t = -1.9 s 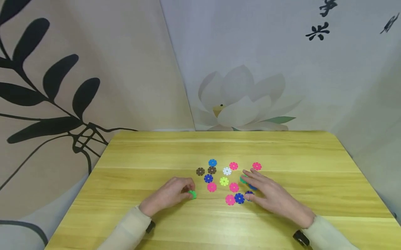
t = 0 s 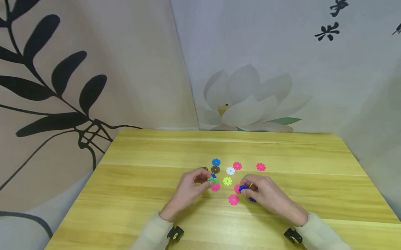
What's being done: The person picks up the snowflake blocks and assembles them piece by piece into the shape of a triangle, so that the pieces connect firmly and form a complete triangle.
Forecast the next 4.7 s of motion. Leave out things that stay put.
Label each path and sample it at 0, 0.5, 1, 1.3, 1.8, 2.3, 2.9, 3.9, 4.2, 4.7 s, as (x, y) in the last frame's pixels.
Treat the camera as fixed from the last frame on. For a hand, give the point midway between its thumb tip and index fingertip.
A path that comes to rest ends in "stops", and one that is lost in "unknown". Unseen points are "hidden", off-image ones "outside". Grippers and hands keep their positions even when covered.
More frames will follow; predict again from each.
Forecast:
light green snowflake block: (213, 180) (220, 176) (229, 178) (230, 179) (232, 180) (226, 176) (222, 178) (213, 177) stops
dark blue snowflake block: (244, 189) (242, 177) (240, 175) (238, 176) (238, 177) (233, 174) (231, 177) (221, 176) stops
left hand: (210, 181) (216, 177) (223, 180) (223, 182) (226, 182) (221, 177) (227, 178) (219, 177) stops
right hand: (236, 191) (235, 176) (235, 174) (234, 175) (234, 178) (232, 173) (230, 176) (247, 190) (246, 195) (247, 198)

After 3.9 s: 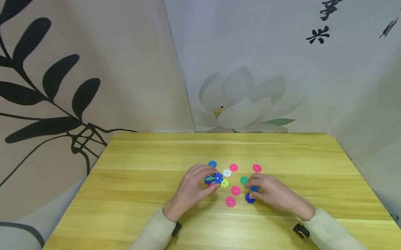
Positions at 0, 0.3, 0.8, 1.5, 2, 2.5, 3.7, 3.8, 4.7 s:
light green snowflake block: (209, 179) (209, 178) (208, 177) (207, 176) (209, 177) (216, 180) stops
dark blue snowflake block: (217, 178) (216, 178) (216, 176) (216, 177) (218, 178) (225, 181) (227, 182) (227, 182) (225, 180)
dark blue snowflake block: (250, 198) (250, 198) (249, 199) (246, 190) (243, 184) (242, 182) (235, 180) (235, 181) (231, 179)
left hand: (215, 179) (214, 179) (213, 177) (213, 178) (216, 180) (222, 182) stops
right hand: (243, 191) (242, 196) (244, 199) (242, 191) (240, 185) (238, 183) (233, 183) (232, 183) (228, 181)

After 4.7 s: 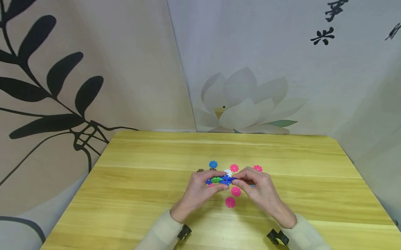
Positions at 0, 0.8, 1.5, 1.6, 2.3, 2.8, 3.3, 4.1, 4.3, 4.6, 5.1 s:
light green snowflake block: (216, 180) (212, 181) (208, 178) (208, 178) (205, 179) (209, 179) hidden hidden hidden hidden hidden
dark blue snowflake block: (226, 180) (221, 181) (216, 177) (216, 177) (213, 176) (216, 178) (214, 181) (217, 183) (216, 184) hidden hidden
dark blue snowflake block: (232, 179) (229, 179) (225, 176) (224, 176) (222, 176) (225, 178) (225, 180) (229, 182) stops
teal green snowflake block: (245, 181) (245, 181) (245, 181) (245, 181) (246, 184) (242, 180) (240, 180) (237, 181) (236, 182) (236, 183) (233, 180)
left hand: (224, 181) (223, 180) (219, 178) (218, 178) (216, 176) (220, 178) (220, 182) stops
right hand: (229, 181) (232, 180) (241, 181) (241, 181) (240, 185) (237, 181) (236, 179) (232, 181) stops

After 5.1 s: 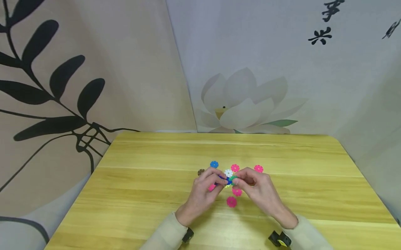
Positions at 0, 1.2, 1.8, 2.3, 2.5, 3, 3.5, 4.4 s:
dark blue snowflake block: (229, 181) (220, 177) (219, 178) (220, 179) (221, 179) (222, 178) stops
light blue snowflake block: (256, 190) (256, 190) (257, 190) (256, 185) (254, 182) (248, 180) (245, 179) (241, 179)
right hand: (230, 180) (251, 187) (252, 192) (253, 186) (250, 182) (244, 180) (240, 179) (239, 181)

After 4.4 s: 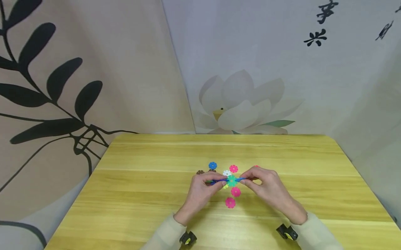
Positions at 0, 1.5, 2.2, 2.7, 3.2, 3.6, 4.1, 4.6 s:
light green snowflake block: hidden hidden (210, 176) (219, 161) (222, 150) (223, 149) (222, 149) (218, 147)
dark blue snowflake block: hidden hidden (218, 178) (223, 166) (224, 157) (225, 156) (223, 156) (218, 154)
dark blue snowflake block: (224, 180) (222, 180) (225, 180) (228, 172) (226, 165) (225, 164) (222, 163) (219, 162)
teal green snowflake block: (232, 181) (230, 181) (233, 181) (233, 178) (228, 172) (227, 171) (224, 171) (220, 170)
light blue snowflake block: (239, 179) (236, 180) (238, 180) (237, 182) (231, 179) (229, 178) (224, 179) (221, 177)
left hand: (223, 181) (223, 181) (211, 158) (207, 161) (222, 179) (223, 178) (219, 178) (216, 177)
right hand: (237, 182) (233, 182) (234, 182) (234, 182) (229, 179) (227, 178) (246, 166) (251, 167)

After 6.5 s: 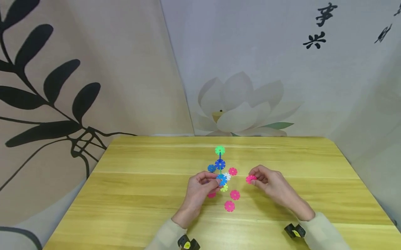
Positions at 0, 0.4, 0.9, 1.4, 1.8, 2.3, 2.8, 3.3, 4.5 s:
light green snowflake block: (220, 151) (221, 150) (221, 151) (223, 151) (224, 152) (222, 151) (214, 149) (213, 150) (211, 149)
dark blue snowflake block: (221, 157) (221, 157) (222, 157) (223, 158) (224, 158) (223, 158) (214, 156) stops
pink snowflake block: (251, 179) (248, 181) (241, 183) (236, 182) (234, 182) (232, 182) (225, 179) (223, 180) (225, 177)
right hand: (246, 179) (243, 181) (237, 183) (232, 183) (231, 184) (229, 185) (230, 175) (229, 171) (235, 174)

